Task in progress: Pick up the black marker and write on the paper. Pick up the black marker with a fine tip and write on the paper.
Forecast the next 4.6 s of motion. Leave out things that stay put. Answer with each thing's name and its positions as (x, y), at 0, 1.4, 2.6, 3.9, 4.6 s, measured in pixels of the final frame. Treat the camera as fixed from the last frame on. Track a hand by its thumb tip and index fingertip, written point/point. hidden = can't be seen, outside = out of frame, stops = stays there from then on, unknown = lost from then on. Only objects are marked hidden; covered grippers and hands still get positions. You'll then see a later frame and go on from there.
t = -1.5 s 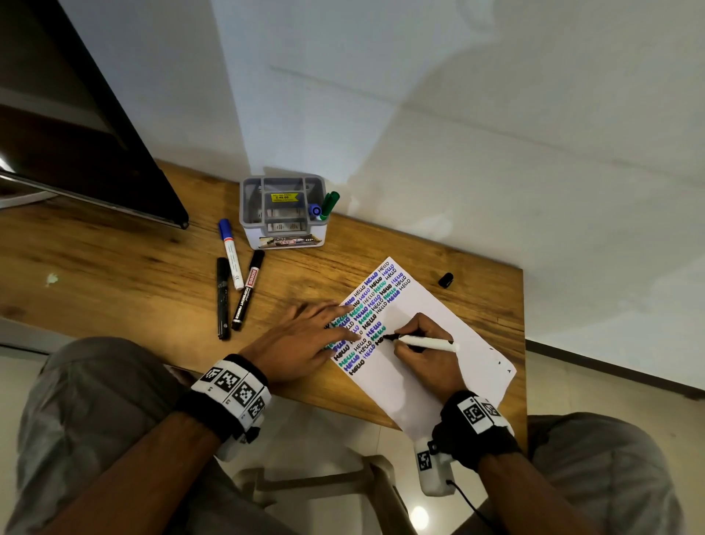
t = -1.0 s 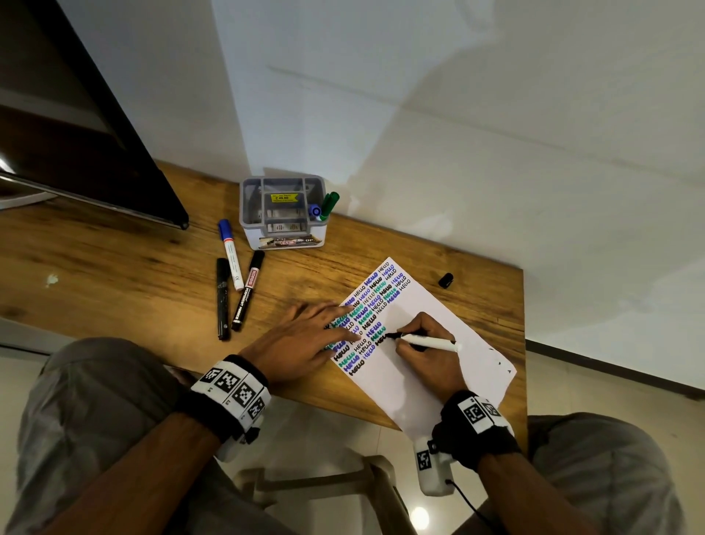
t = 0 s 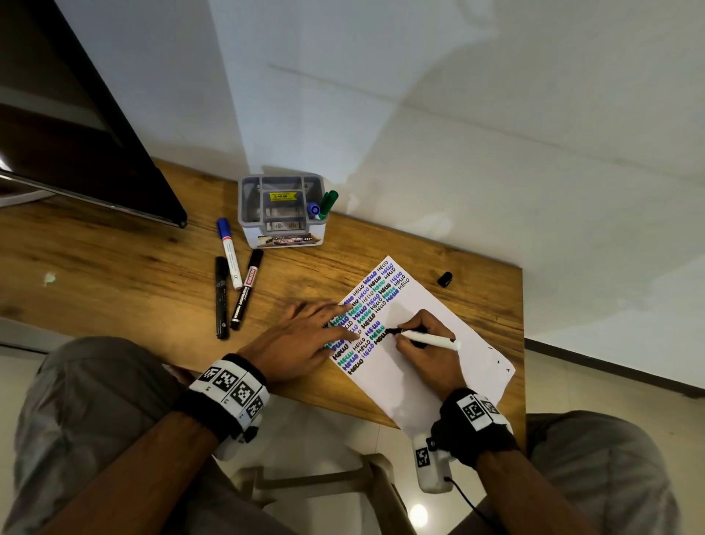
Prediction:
white-barrelled black marker: (425, 339) (382, 314) (365, 290) (311, 193) (318, 193)
black marker with red and white label: (247, 289) (247, 289) (247, 289) (247, 289) (261, 281)
black cap of white marker: (444, 279) (336, 313) (320, 298) (315, 191) (325, 190)
left hand: (335, 351)/(358, 336) (343, 324)/(345, 308) (331, 303)/(335, 300) (308, 288)/(313, 289) (265, 282)/(247, 273)
right hand: (397, 338)/(402, 333) (349, 315)/(359, 289) (345, 291)/(351, 294) (319, 183)/(322, 174) (352, 320)/(342, 323)

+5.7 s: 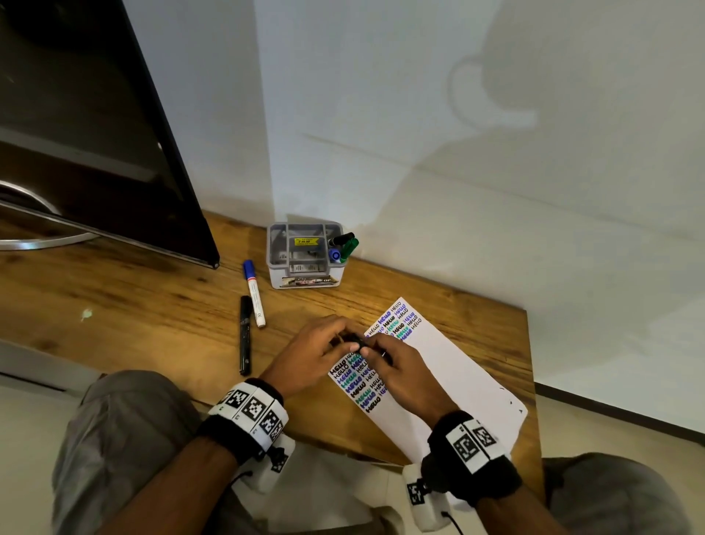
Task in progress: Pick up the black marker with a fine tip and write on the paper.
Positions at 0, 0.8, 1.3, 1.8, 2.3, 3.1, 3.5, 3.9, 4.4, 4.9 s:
black marker with red and white label: (369, 345) (393, 333) (458, 300) (484, 291) (428, 338) (418, 361) stops
black marker cap: (351, 338) (359, 339) (439, 316) (455, 318) stops
left hand: (358, 344)/(366, 336) (356, 343)/(361, 332) (353, 366)/(363, 345) (349, 375)/(366, 360) (349, 382)/(370, 356) (343, 387)/(369, 361) stops
right hand: (364, 348)/(358, 352) (377, 336)/(376, 339) (439, 318)/(445, 314) (475, 291)/(475, 305) (433, 328)/(415, 310) (390, 362)/(393, 358) (389, 366)/(395, 364) stops

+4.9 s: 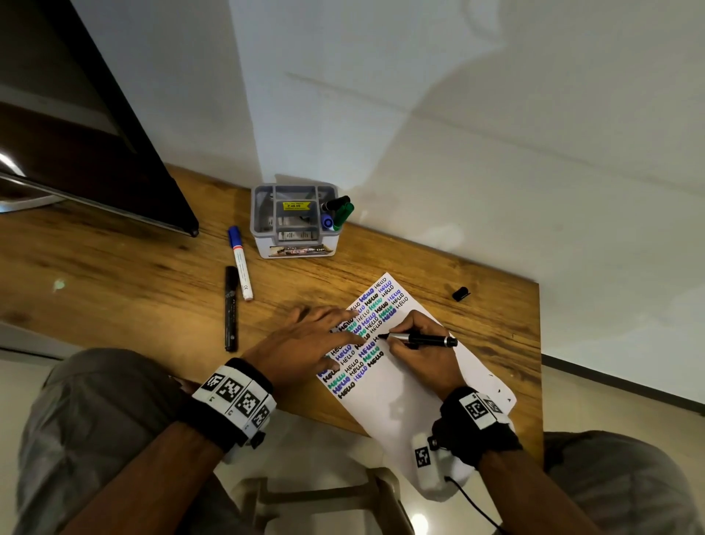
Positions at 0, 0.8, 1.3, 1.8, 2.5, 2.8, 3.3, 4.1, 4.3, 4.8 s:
black marker with red and white label: (419, 339) (418, 338) (423, 336) (425, 337) (438, 327) (503, 311) (474, 294) (425, 315) (411, 318) (390, 311)
black marker cap: (460, 293) (460, 293) (460, 293) (460, 293) (460, 293) (460, 293) (461, 290) (343, 310) stops
left hand: (339, 364)/(366, 336) (338, 363)/(365, 336) (338, 363)/(365, 336) (339, 363)/(366, 336) (339, 363)/(366, 337) (341, 362)/(367, 336) (349, 349)/(364, 329) (351, 324)/(345, 311) (351, 324)/(347, 311) (343, 322)/(346, 316)
right hand: (391, 341)/(396, 340) (392, 339)/(396, 337) (395, 337)/(401, 336) (396, 336)/(402, 336) (404, 327)/(411, 328) (482, 289)/(480, 283) (457, 293)/(462, 275) (401, 297)/(381, 291) (383, 314)/(384, 307) (360, 313)/(364, 311)

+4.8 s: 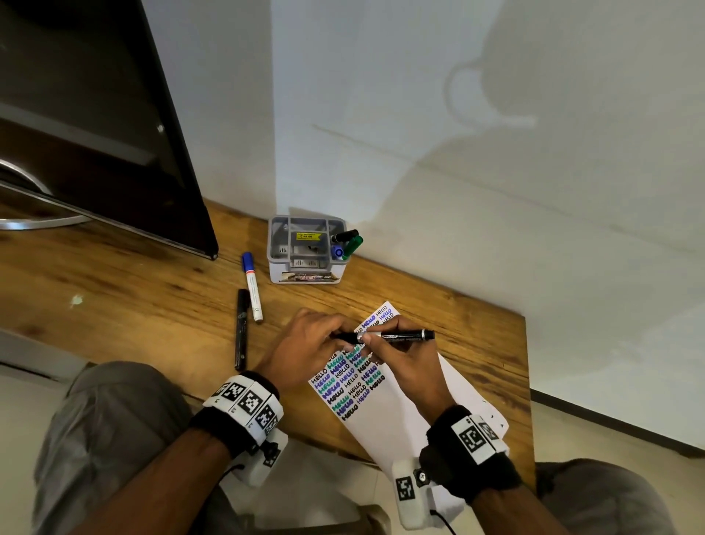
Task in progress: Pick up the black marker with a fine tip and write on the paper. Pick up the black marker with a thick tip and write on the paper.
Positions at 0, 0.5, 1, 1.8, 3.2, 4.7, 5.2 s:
black marker with red and white label: (394, 335) (383, 299) (316, 237) (285, 244) stops
all-black marker: (241, 329) (241, 329) (241, 329) (241, 321) (357, 334) (458, 303) (435, 340)
black marker cap: (346, 336) (349, 325) (345, 241) hidden hidden hidden hidden
black marker cap: (243, 300) (243, 300) (243, 300) (242, 298) (327, 327) (434, 319) (434, 319)
left hand: (350, 345)/(353, 339) (355, 336)/(353, 329) (312, 311)/(311, 314) (251, 308)/(234, 292) (350, 334)/(347, 329) (342, 371)/(361, 349) (342, 372)/(361, 350)
right hand: (367, 337)/(371, 334) (361, 312)/(363, 311) (324, 241)/(326, 234) (325, 248)/(323, 249) (353, 337)/(348, 335) (442, 310)/(444, 306) (439, 343)/(429, 328)

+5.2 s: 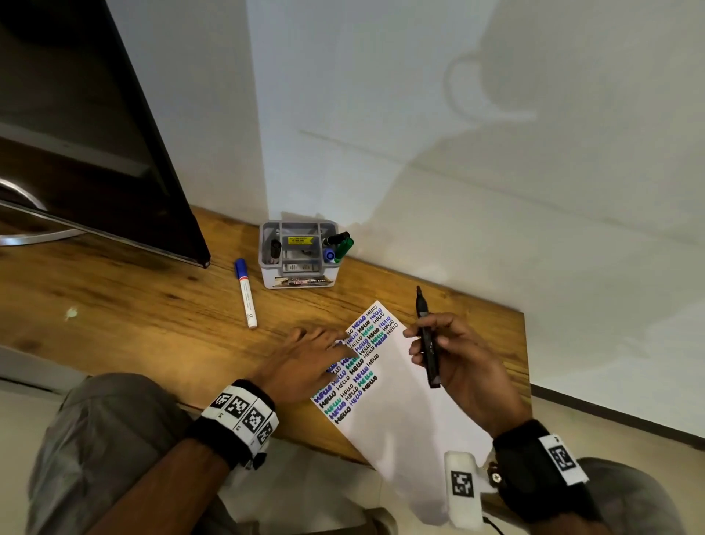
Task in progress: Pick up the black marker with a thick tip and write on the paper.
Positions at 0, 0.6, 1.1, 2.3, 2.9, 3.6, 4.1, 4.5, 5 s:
all-black marker: (427, 340) (412, 360) (412, 367) (414, 369) (412, 367) (416, 367) (417, 366) (416, 366) (480, 323)
left hand: (337, 375)/(356, 352) (336, 381)/(363, 363) stops
right hand: (432, 342)/(421, 327) (393, 363)/(389, 353) (385, 370)/(391, 368) (385, 371)/(393, 369) (387, 369)/(393, 366) (391, 368)/(397, 365) (393, 367)/(399, 365) (392, 366)/(398, 365) (459, 310)/(459, 302)

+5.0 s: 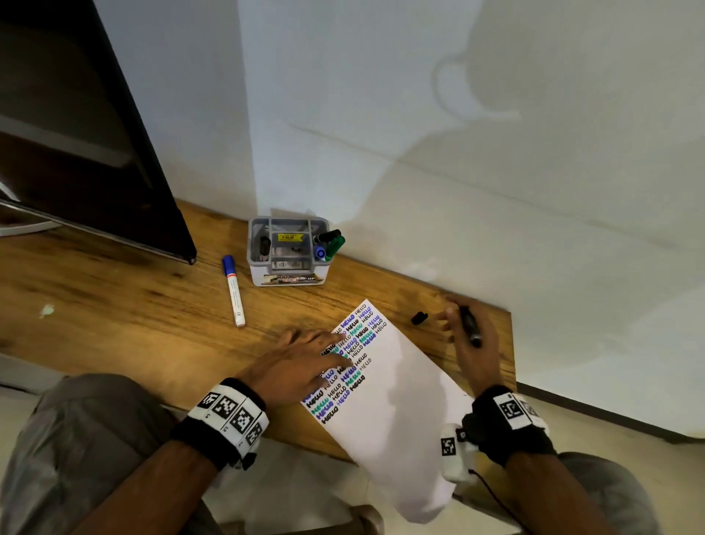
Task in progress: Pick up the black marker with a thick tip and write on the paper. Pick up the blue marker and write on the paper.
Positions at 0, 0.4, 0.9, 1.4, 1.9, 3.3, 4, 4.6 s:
all-black marker: (469, 324) (430, 312) (373, 328) (382, 319) (364, 320) (268, 219) (252, 246) (252, 246)
white marker with blue cap: (233, 291) (233, 291) (233, 291) (233, 291) (233, 291) (233, 291) (235, 290) (325, 303)
black marker cap: (419, 318) (409, 314) (326, 333) (325, 328) (322, 326) (284, 206) hidden hidden
left hand: (327, 379)/(354, 360) (333, 367)/(350, 343) (340, 343)/(330, 339) (337, 335)/(332, 324) (320, 330)/(323, 329) (248, 308)/(237, 288) (242, 307)/(241, 294) (321, 334)/(311, 329)
right hand: (449, 310)/(449, 303) (410, 318)/(414, 297) (345, 330)/(350, 307) (362, 319)/(364, 316) (339, 319)/(346, 321) (266, 212)/(274, 211) (295, 202)/(298, 217) (319, 285)/(319, 288)

